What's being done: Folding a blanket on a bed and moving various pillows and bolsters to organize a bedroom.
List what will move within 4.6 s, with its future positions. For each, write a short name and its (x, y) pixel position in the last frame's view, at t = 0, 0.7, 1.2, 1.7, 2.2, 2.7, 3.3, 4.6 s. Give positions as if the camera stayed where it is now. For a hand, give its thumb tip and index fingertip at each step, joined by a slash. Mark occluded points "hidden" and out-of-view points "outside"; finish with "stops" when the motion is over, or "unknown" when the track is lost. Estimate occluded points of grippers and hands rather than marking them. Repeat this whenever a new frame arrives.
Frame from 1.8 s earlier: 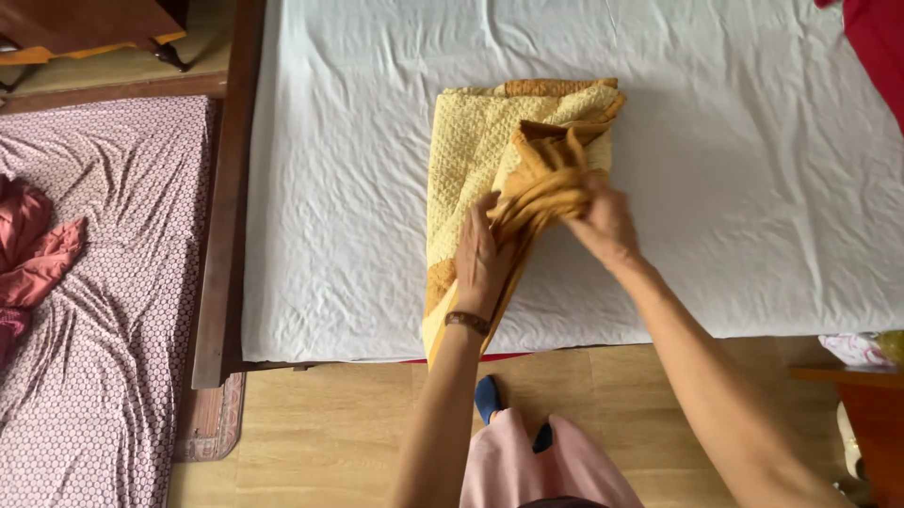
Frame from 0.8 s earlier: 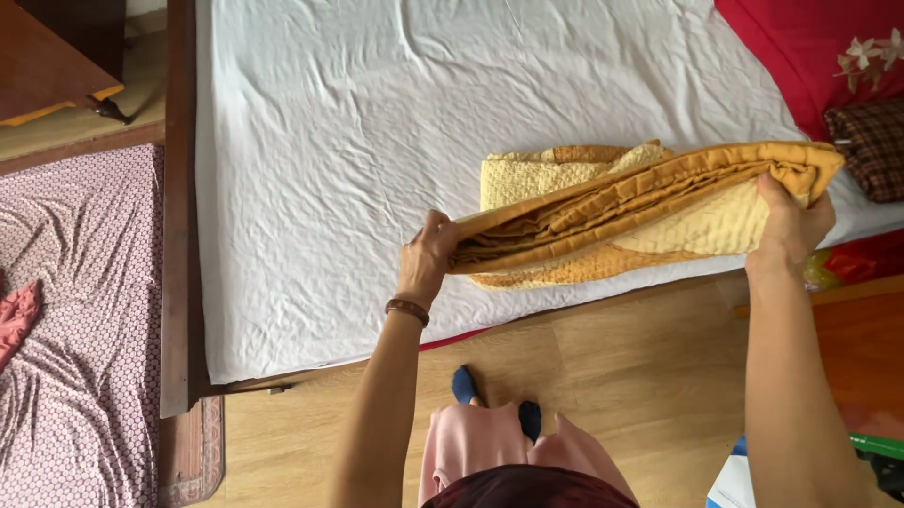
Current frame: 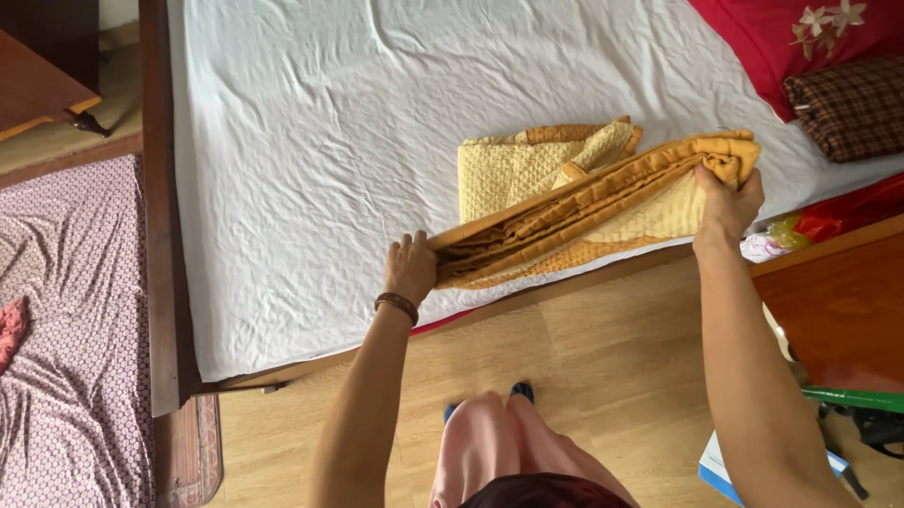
yellow and orange quilted blanket: (579, 209) (580, 183) (474, 259) outside (430, 164) (448, 215) (444, 187) (447, 169)
left hand: (429, 258)/(424, 262) (327, 175)/(317, 140) (244, 111)/(206, 100) outside (336, 282)/(336, 270) (362, 346)/(351, 331) (362, 237)/(337, 227) (370, 206)/(345, 196)
right hand: (700, 163)/(726, 151) (830, 79)/(890, 50) (665, 27)/(683, 17) outside (582, 225)/(588, 208) (587, 294)/(590, 283) (519, 200)/(532, 193) (544, 135)/(553, 124)

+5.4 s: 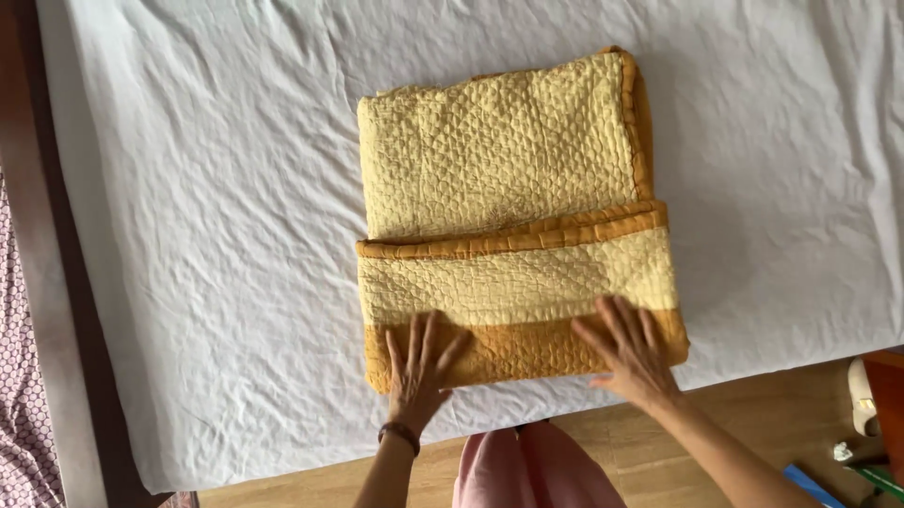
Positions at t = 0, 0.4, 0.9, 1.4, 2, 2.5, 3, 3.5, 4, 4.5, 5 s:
yellow and orange quilted blanket: (511, 226) (510, 232) (536, 345) (512, 256) (502, 237) (497, 231) (501, 238) (534, 295) (763, 369) outside outside
left hand: (462, 393)/(473, 332) (424, 344)/(436, 316) (416, 417)/(430, 380) (371, 266)/(314, 254) (463, 254)/(458, 206) (413, 240)/(381, 203) (367, 272)/(342, 266) (392, 298)/(392, 298) (561, 299)/(544, 281) (702, 244)/(673, 223) (852, 185)/(806, 171)
right hand: (582, 388)/(578, 309) (616, 345)/(595, 297) (651, 391)/(634, 345) (632, 224)/(650, 206) (509, 232)/(514, 193) (591, 193)/(610, 161) (613, 217)/(659, 205) (661, 283)/(652, 282) (897, 370)/(879, 365) outside outside

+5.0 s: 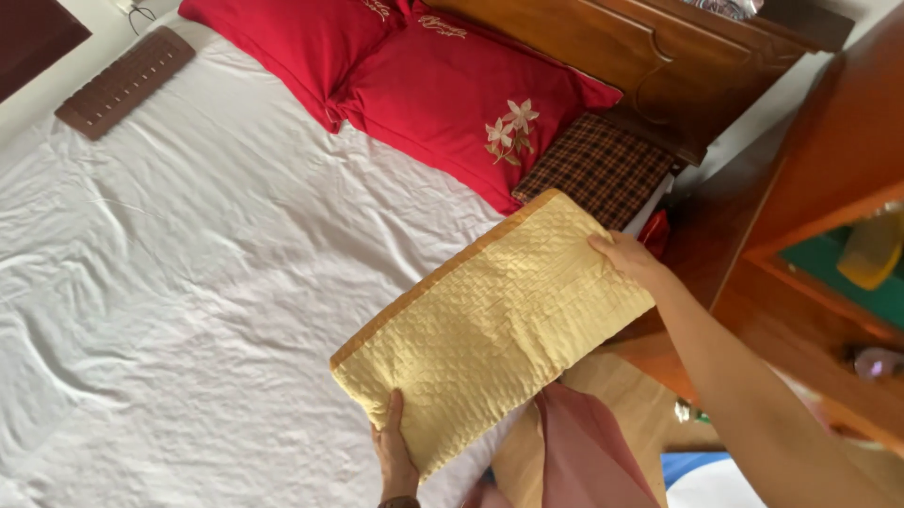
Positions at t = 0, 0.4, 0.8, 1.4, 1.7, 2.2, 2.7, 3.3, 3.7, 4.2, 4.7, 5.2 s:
yellow and orange quilted blanket: (494, 327) (594, 199) (632, 177) (636, 163) (637, 160) (590, 207) hidden hidden hidden hidden hidden hidden
left hand: (395, 395)/(389, 385) (511, 278)/(503, 283) (573, 265)/(533, 278) (593, 240)/(538, 220) (590, 246)/(544, 222) (462, 364)/(417, 343) outside outside outside outside outside outside
right hand: (586, 234)/(588, 241) (678, 118)/(693, 132) (648, 165)/(672, 142) (605, 186)/(625, 147) (609, 180)/(630, 139) (487, 268)/(469, 243) outside (365, 392)/(367, 363) outside outside outside outside

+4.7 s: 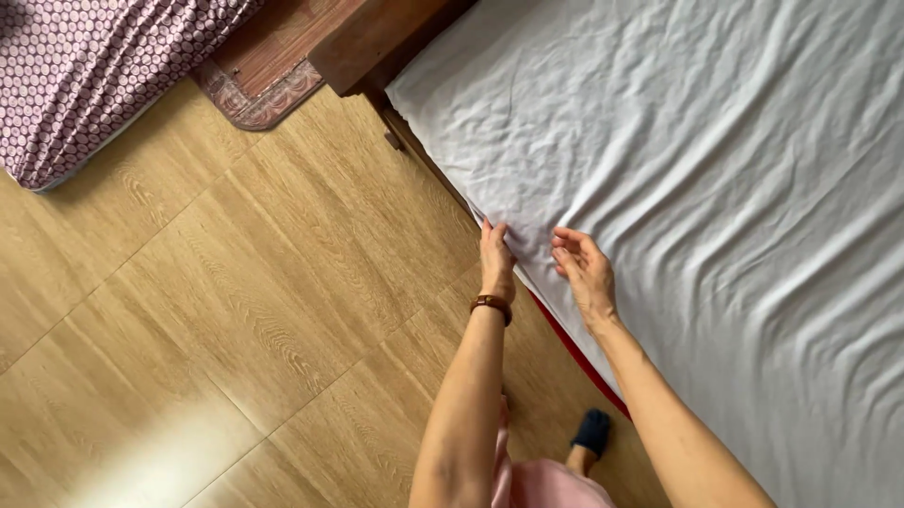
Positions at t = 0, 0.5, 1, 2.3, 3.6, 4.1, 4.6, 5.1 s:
left hand: (504, 221)/(484, 213) (494, 131)/(441, 147) (503, 79)/(465, 30) outside outside unknown
right hand: (555, 248)/(555, 230) (558, 187)/(581, 154) (689, 94)/(719, 80) outside outside unknown

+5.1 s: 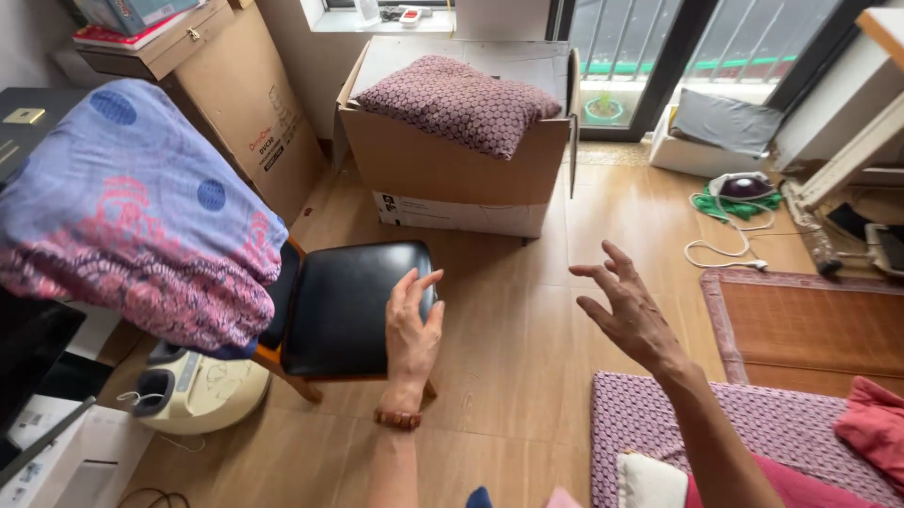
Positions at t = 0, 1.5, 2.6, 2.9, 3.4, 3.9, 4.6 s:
purple circle-patterned pillow: (459, 102) (441, 122) (461, 77) (500, 113) (518, 248) (523, 260) (540, 267)
left hand: (440, 303)/(436, 275) (400, 94)/(393, 86) (415, 51)/(403, 49) (479, 65)/(481, 55) (577, 168)/(594, 156) (582, 168)/(606, 162) (600, 175)/(617, 172)
right hand: (578, 304)/(573, 273) (494, 109)/(514, 104) (522, 95)/(526, 110) (538, 171)/(532, 188) (459, 350)/(445, 361) (473, 366)/(450, 373) (497, 382)/(476, 388)

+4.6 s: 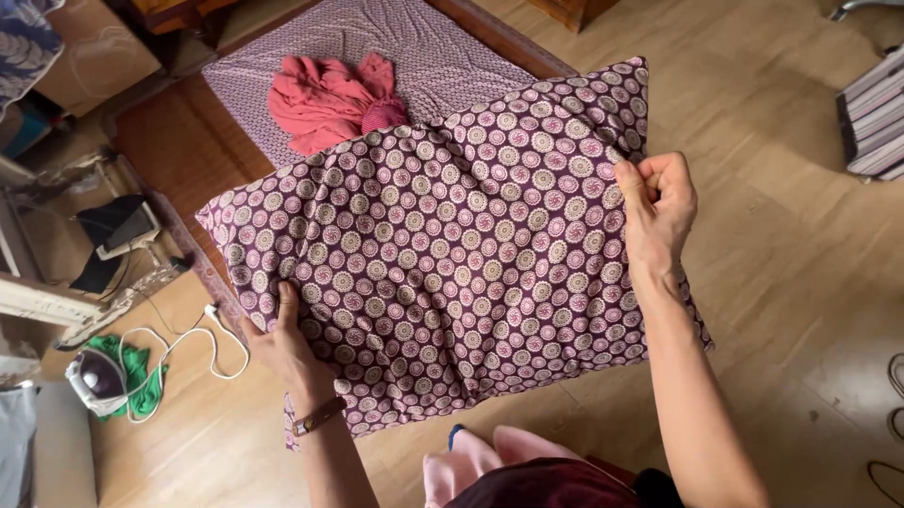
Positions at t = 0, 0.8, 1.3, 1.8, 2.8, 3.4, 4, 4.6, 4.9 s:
purple circle-patterned pillow: (455, 254) (444, 280) (591, 233) (740, 149) outside outside outside outside outside
left hand: (284, 282)/(258, 283) (271, 272)/(263, 269) (413, 198)/(396, 198) (575, 99)/(548, 102) outside outside outside outside outside
right hand: (622, 162)/(637, 181) (618, 214)/(633, 233) (806, 187)/(815, 210) outside outside outside outside outside outside

